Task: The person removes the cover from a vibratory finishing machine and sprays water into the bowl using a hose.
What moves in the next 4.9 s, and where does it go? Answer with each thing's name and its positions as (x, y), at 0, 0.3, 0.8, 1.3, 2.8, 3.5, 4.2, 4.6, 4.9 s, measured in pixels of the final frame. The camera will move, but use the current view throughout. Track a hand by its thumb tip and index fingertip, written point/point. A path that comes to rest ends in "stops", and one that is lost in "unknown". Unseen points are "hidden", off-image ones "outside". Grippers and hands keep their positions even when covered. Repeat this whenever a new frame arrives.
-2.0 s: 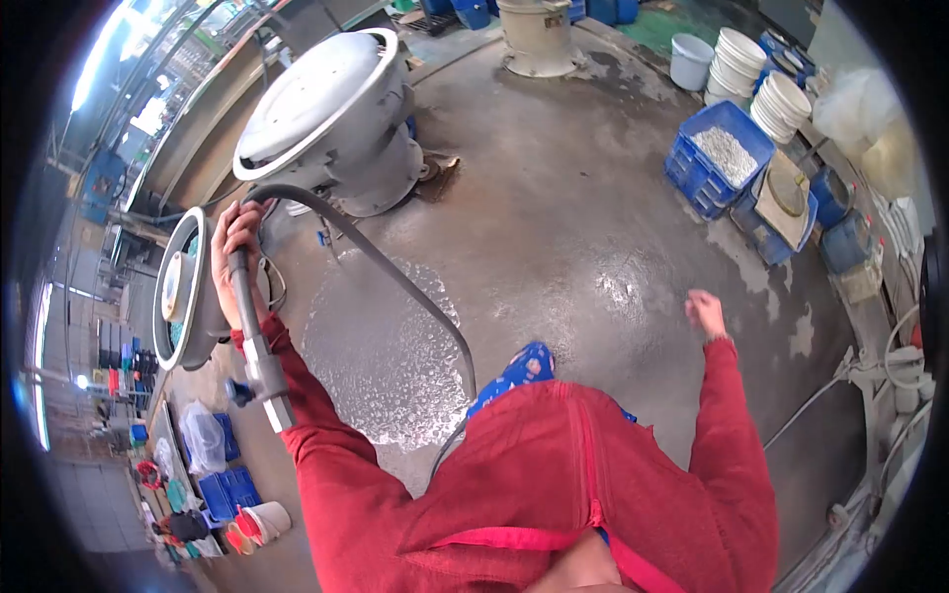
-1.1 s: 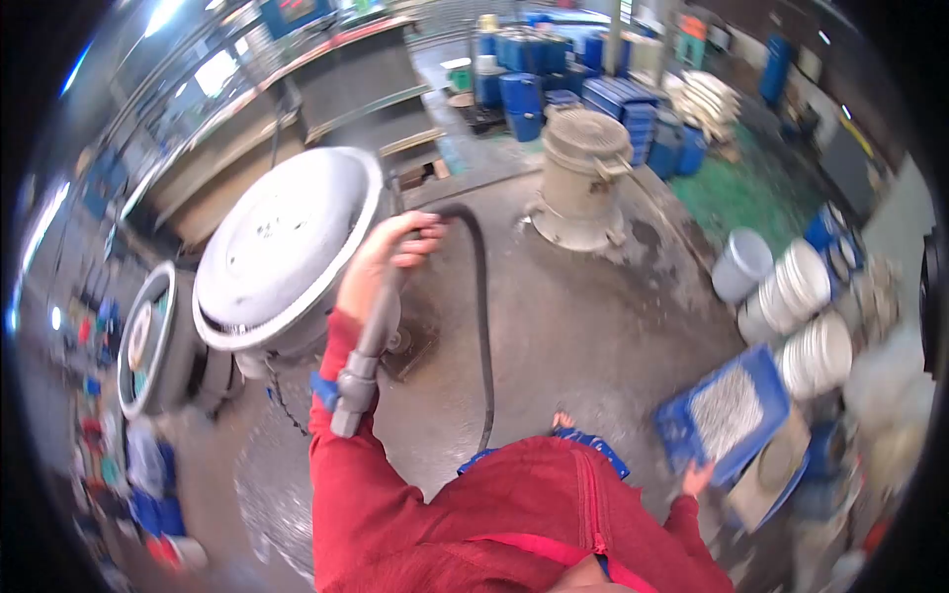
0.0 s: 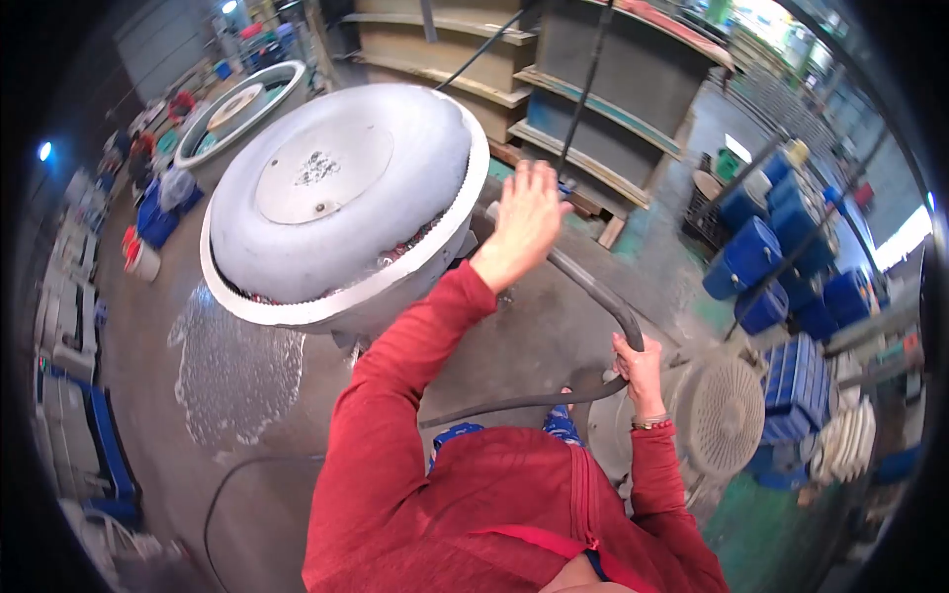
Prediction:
dark grey water hose with blue-handled valve nozzle: (596, 291) (609, 204) (578, 153) (568, 110) (589, 79) (576, 76) (574, 73) (573, 78) (578, 85)
left hand: (566, 204)/(551, 169) (547, 166)/(537, 164) (533, 111)/(529, 112) (555, 125)/(525, 121) (623, 91)/(624, 104) (609, 91)/(610, 102) (610, 86)/(607, 96) (608, 86)/(607, 95) (611, 91)/(613, 102)
right hand: (617, 337)/(619, 347) (653, 238)/(653, 245) (595, 182)/(601, 183) (587, 125)/(589, 127) (550, 55)/(531, 58) (540, 52)/(522, 56) (534, 50)/(522, 53) (529, 60)/(515, 65) (535, 69)/(519, 75)

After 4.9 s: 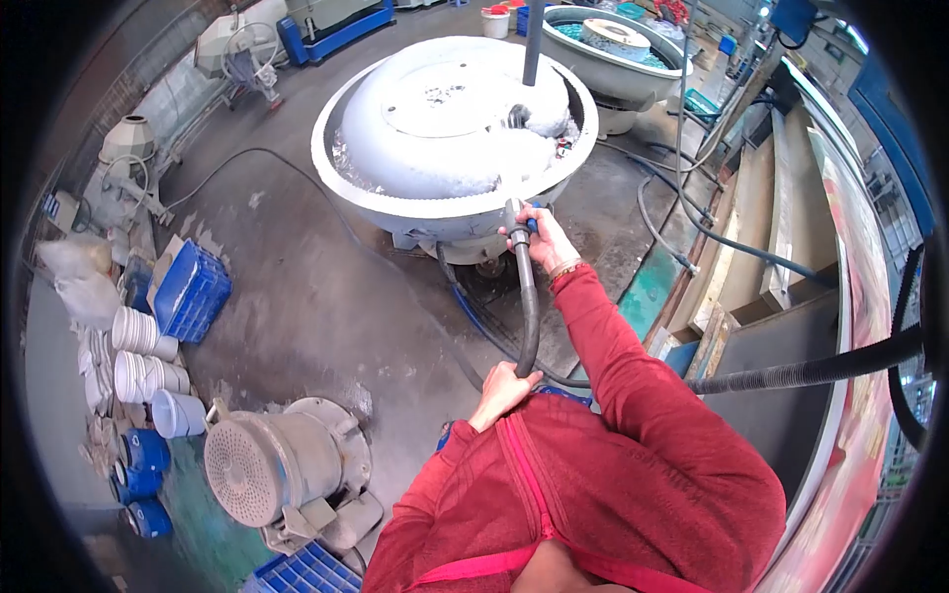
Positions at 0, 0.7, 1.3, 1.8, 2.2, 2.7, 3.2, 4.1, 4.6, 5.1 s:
dark grey water hose with blue-handled valve nozzle: (529, 304) (512, 311) (490, 325) (498, 324) (490, 313) (450, 303) (377, 295) (337, 297) (345, 286) (323, 286)
left hand: (539, 375)/(525, 383) (527, 377)/(514, 390) (496, 395)/(486, 404) (504, 392)/(493, 401) (504, 373)/(484, 392) (474, 365)/(469, 380) (394, 352)/(390, 367) (354, 357)/(351, 366) (358, 346)/(354, 359) (338, 339)/(333, 353)
right hand: (524, 218)/(521, 205) (501, 232)/(499, 234) (484, 241)/(483, 233) (499, 253)/(491, 223) (485, 228)/(486, 216) (429, 233)/(429, 219) (364, 228)/(371, 209) (328, 225)/(343, 199) (337, 217)/(352, 194) (310, 228)/(322, 208)

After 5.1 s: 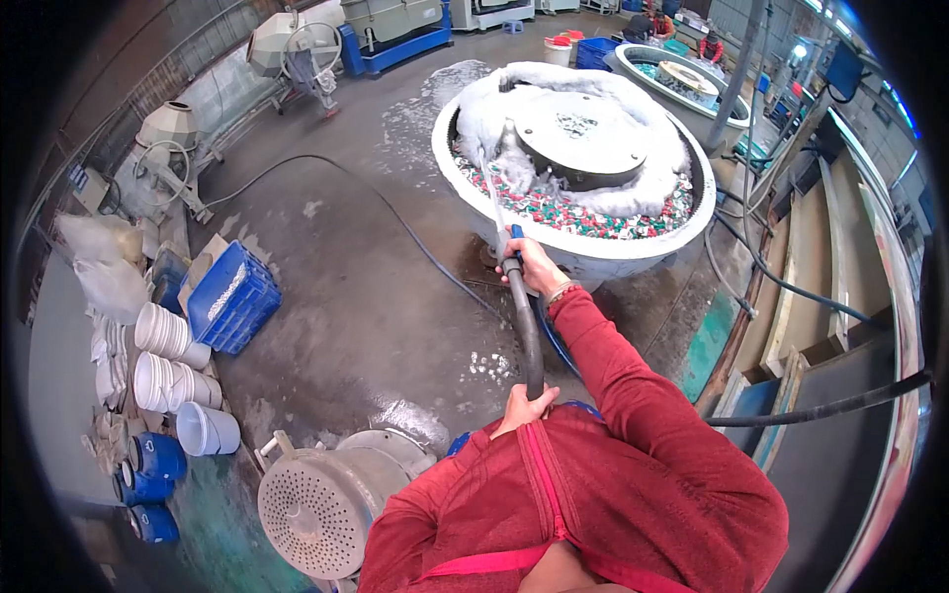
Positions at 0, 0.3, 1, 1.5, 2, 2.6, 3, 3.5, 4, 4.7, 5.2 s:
dark grey water hose with blue-handled valve nozzle: (528, 326) (514, 327) (539, 305) (612, 288) (648, 285) (675, 293) (674, 289) (652, 284) (580, 253) (588, 242) (606, 255)
left hand: (555, 389)/(546, 405) (541, 401)/(532, 408) (551, 372)/(542, 384) (610, 360)/(600, 368) (647, 349)/(635, 359) (673, 356)/(661, 361) (672, 349)/(660, 353) (645, 339)/(633, 340) (585, 312)/(575, 325) (595, 306)/(583, 318) (602, 318)/(591, 328)
right hand: (508, 252)/(507, 230) (493, 245)/(496, 212) (539, 235)/(539, 219) (625, 217)/(625, 196) (660, 213)/(660, 200) (683, 229)/(681, 213) (683, 226)/(680, 211) (663, 219)/(659, 209) (586, 192)/(590, 180) (593, 174)/(597, 158) (619, 187)/(622, 175)

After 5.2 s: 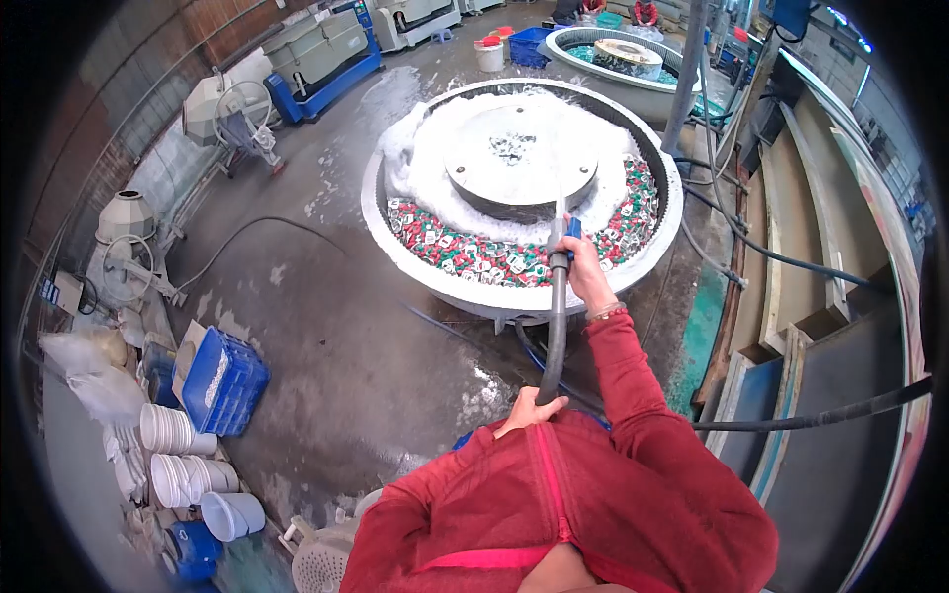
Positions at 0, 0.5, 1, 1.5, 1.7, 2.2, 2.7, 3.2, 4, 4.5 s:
dark grey water hose with blue-handled valve nozzle: (558, 329) (500, 343) (452, 348) (463, 332) (457, 331) (459, 333) (476, 324) (513, 336) (593, 350) (569, 350)
left hand: (564, 400)/(555, 410) (536, 402)/(530, 414) (496, 405)/(494, 421) (505, 395)/(497, 408) (504, 390)/(494, 409) (498, 392)/(492, 407) (511, 387)/(505, 397) (538, 397)/(530, 410) (598, 414)/(587, 425) (580, 414)/(568, 426)
right hand: (561, 244)/(565, 220) (469, 265)/(467, 239) (419, 278)/(417, 252) (428, 260)/(426, 231) (419, 258)/(416, 233) (424, 259)/(420, 233) (451, 246)/(449, 220) (497, 256)/(498, 232) (602, 274)/(600, 267) (572, 270)/(574, 253)

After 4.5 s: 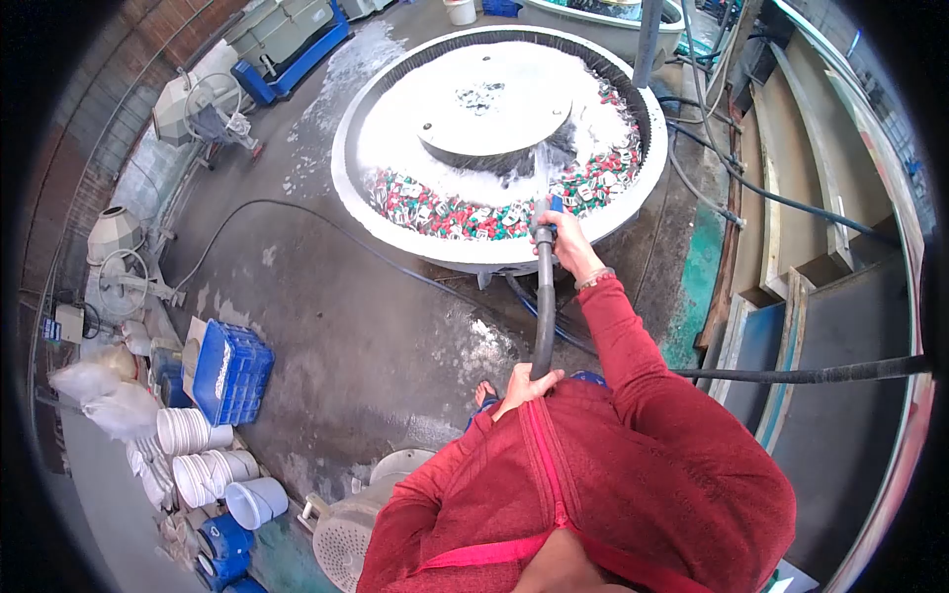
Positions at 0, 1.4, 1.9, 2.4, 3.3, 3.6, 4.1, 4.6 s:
dark grey water hose with blue-handled valve nozzle: (546, 304) (600, 290) (569, 297) (551, 304) (449, 349) (449, 352) (460, 352) (466, 405)
left hand: (561, 372)/(550, 385) (608, 363)/(597, 373) (598, 355)/(593, 367) (565, 367)/(557, 380) (403, 406)/(398, 389) (150, 500)/(147, 493) (151, 548)/(139, 536) (142, 486)/(131, 450)
right hand: (542, 218)/(546, 199) (604, 197)/(604, 168) (541, 208)/(536, 204) (544, 220)/(543, 206) (414, 268)/(424, 248) (411, 266)/(420, 248) (418, 265)/(425, 253) (424, 264)/(429, 257)

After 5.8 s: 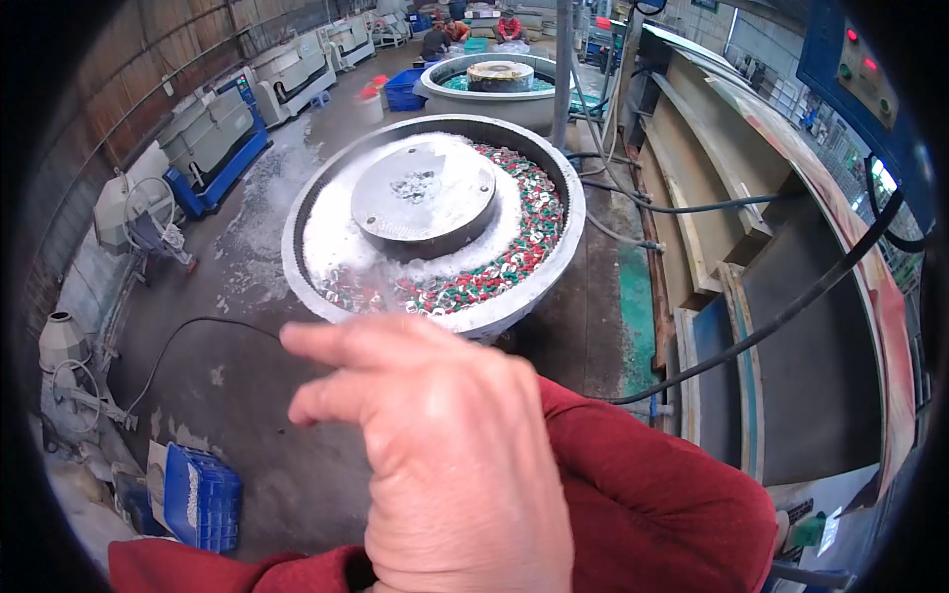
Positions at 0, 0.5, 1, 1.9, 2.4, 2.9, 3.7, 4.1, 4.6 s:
dark grey water hose with blue-handled valve nozzle: hidden (462, 400) (412, 399) (521, 375) (473, 398) (485, 383) (428, 396) (400, 388) (467, 387)
left hand: (405, 399)/(348, 349) (441, 450)/(418, 453) (451, 437)/(457, 441) (553, 423)/(539, 423) (522, 428)/(509, 432) (515, 425)/(504, 428) (433, 428)/(455, 436) (420, 432)/(444, 436) (507, 427)/(492, 432)
right hand: (407, 338)/(407, 334) (422, 334)/(423, 335) (367, 342)/(371, 335) (502, 306)/(500, 304) (425, 342)/(425, 336) (462, 316)/(461, 317) (397, 335)/(397, 334) (357, 330)/(358, 329) (438, 324)/(439, 323)

